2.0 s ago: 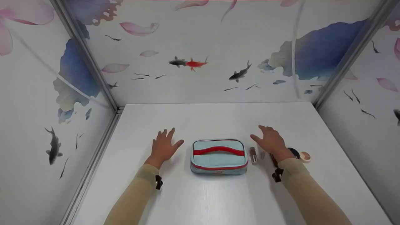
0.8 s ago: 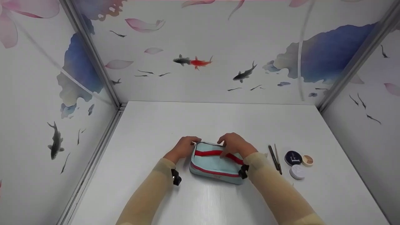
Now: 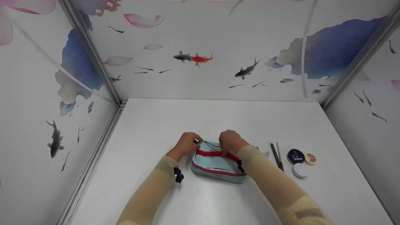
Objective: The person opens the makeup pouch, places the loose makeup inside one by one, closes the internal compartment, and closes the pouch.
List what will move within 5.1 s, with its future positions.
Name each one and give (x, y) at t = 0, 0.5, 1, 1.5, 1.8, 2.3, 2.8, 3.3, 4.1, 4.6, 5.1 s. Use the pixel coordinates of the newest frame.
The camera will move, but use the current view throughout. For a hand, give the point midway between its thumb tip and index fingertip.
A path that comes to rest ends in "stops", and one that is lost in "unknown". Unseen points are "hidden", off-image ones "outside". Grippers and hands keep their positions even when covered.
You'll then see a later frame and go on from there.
left hand: (204, 144) (202, 141) (204, 141) (201, 143) (199, 146) (196, 152) (192, 159) (192, 161) (198, 169) (201, 172) (206, 173)

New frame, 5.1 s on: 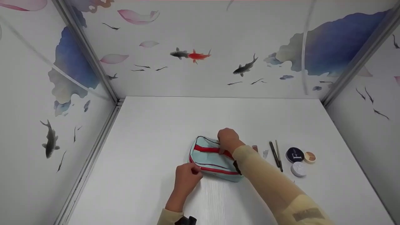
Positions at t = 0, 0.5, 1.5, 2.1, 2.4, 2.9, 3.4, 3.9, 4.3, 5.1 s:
left hand: (204, 172) (212, 174) (227, 179) (224, 175) (212, 155) (222, 143) (222, 147) (217, 146) (217, 142) (219, 138)
right hand: (222, 148) (221, 148) (222, 147) (222, 149) (224, 148) (234, 146) (235, 158) (231, 169) (228, 173) (226, 175)

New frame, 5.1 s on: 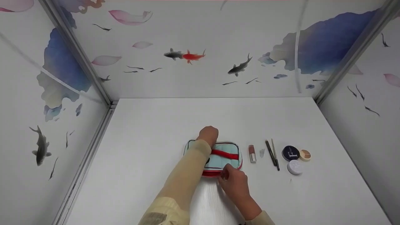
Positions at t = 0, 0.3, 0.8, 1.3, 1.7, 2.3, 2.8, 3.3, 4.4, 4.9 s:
right hand: (224, 175) (226, 175) (228, 176) (232, 175) (236, 174) (245, 171) (248, 169) (247, 170) (246, 159) (245, 156)

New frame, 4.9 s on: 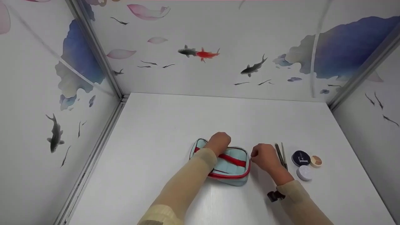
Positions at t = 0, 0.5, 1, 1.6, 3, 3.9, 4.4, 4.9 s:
left hand: (227, 145) (228, 145) (227, 145) (227, 145) (222, 148) (198, 165) (201, 173) (202, 156)
right hand: (254, 158) (252, 155) (251, 152) (246, 148) (247, 157) (251, 154) (250, 163) (252, 158)

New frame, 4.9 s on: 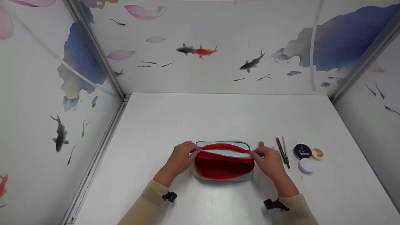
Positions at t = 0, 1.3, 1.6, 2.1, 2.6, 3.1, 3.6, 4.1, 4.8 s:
dark makeup pencil: (281, 151) (281, 151) (281, 151) (281, 150) (280, 149) (278, 150) (276, 151) (273, 145) (261, 135)
left hand: (203, 151) (200, 125) (200, 129) (213, 123) (219, 128) (219, 129) (221, 128) (224, 129) (226, 132)
right hand: (253, 153) (248, 144) (252, 145) (278, 143) (282, 149) (280, 151) (281, 154) (276, 146) (263, 136)

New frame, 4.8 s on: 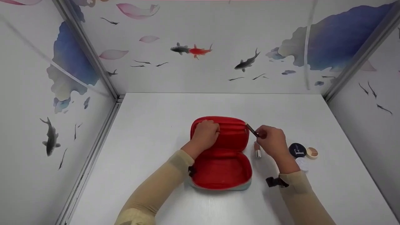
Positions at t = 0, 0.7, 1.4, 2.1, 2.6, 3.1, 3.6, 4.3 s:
dark makeup pencil: (256, 135) (244, 129) (235, 128) (231, 131) hidden hidden hidden hidden
right hand: (259, 136) (246, 130) (237, 128) (235, 134) (238, 132) (238, 132) (242, 131) (275, 133)

